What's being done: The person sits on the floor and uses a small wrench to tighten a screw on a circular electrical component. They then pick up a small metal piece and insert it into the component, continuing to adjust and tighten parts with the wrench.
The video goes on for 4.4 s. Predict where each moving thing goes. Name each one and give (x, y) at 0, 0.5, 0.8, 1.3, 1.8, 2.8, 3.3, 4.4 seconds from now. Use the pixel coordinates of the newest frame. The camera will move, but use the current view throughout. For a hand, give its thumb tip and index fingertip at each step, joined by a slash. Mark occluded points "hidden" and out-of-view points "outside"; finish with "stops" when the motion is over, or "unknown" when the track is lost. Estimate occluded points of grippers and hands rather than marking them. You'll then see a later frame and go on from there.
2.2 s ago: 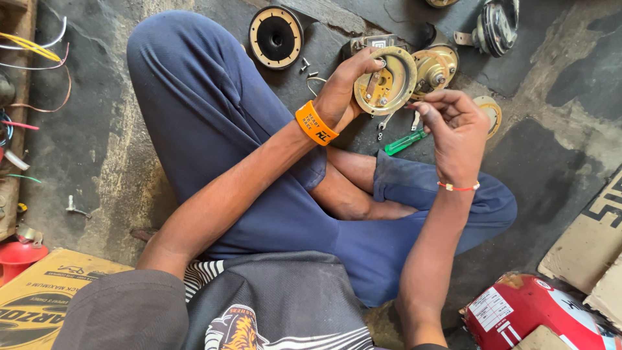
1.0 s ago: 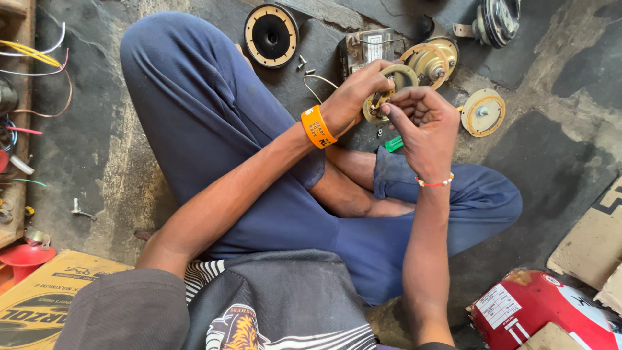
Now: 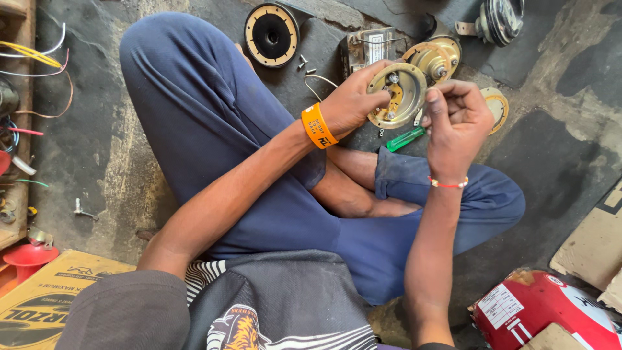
round brass horn housing: (397, 95) (398, 99) (400, 99) (389, 83) (387, 76) (392, 78) stops
small flat silver metal strip: (419, 117) (419, 117) (419, 117) (419, 117) (421, 110) (439, 100) (434, 100) (439, 97)
left hand: (388, 100)/(409, 74) (390, 104)/(409, 70) (391, 103)/(408, 68) (379, 85)/(397, 61) (379, 74)/(397, 51) (387, 73)/(398, 59) stops
right hand: (431, 88)/(437, 89) (433, 89)/(439, 90) (440, 88)/(444, 91) (452, 102)/(457, 100) (423, 105)/(425, 101) (447, 102)/(456, 93) (442, 100)/(448, 82) (448, 97)/(455, 73)

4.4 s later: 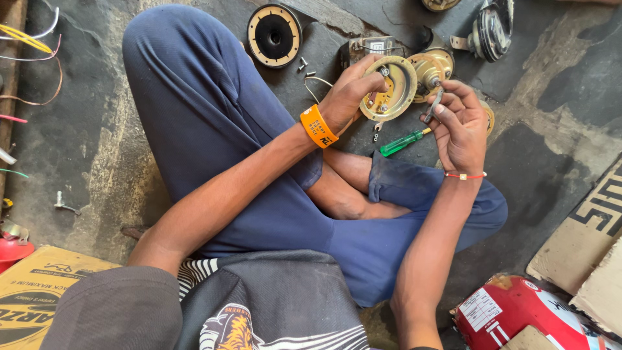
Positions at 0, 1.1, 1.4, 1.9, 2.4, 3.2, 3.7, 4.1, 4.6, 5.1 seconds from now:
round brass horn housing: (387, 88) (392, 108) stops
small flat silver metal strip: (432, 106) (395, 109) (395, 108) stops
left hand: (385, 83)/(397, 70) (391, 103)/(405, 95) (391, 105)/(403, 99) (394, 114)/(406, 95) (396, 114)/(408, 96) (390, 118)/(405, 94) (394, 110)/(410, 91) (395, 108)/(413, 90) (395, 108)/(413, 93) (390, 107)/(413, 90)
right hand: (438, 107)/(446, 85) (401, 110)/(409, 96) (401, 108)/(411, 95) (399, 107)/(407, 95) (397, 107)/(405, 95) (396, 109)/(405, 96) (396, 110)/(404, 99) (394, 113)/(404, 100) (391, 117)/(401, 96) (388, 117)/(403, 101)

